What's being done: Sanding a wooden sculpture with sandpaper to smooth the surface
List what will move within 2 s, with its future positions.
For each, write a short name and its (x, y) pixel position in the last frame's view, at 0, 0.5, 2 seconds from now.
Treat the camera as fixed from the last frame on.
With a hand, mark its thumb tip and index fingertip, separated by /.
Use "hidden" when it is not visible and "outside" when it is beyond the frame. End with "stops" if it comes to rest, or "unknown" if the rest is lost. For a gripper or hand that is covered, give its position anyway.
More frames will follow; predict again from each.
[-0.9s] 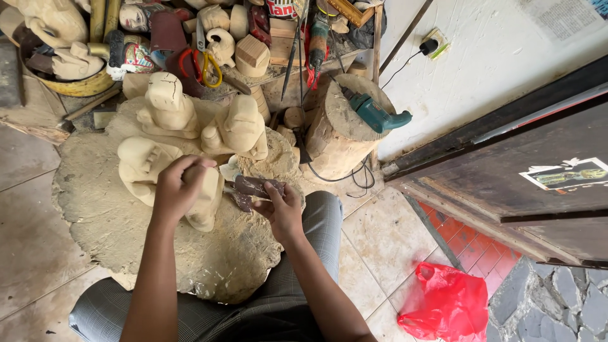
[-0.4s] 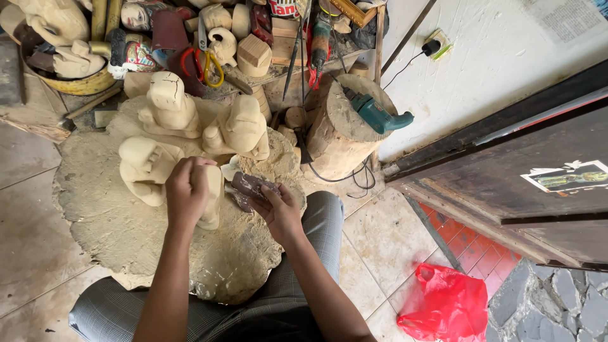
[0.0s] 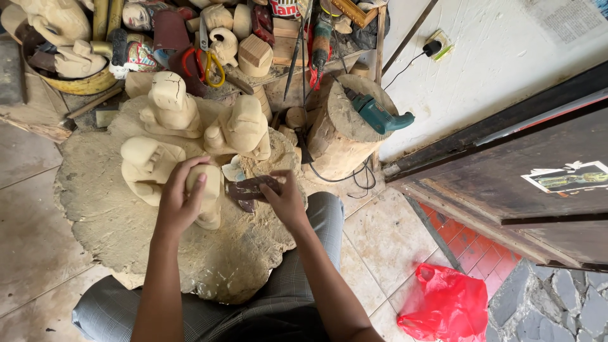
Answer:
dark brown sandpaper piece: (253, 189) (236, 184) (210, 162)
left hand: (203, 176)/(209, 160) (204, 175)/(205, 166) (200, 186)/(202, 174)
right hand: (262, 188)/(270, 175) (232, 175)/(233, 154) (207, 171)/(205, 172)

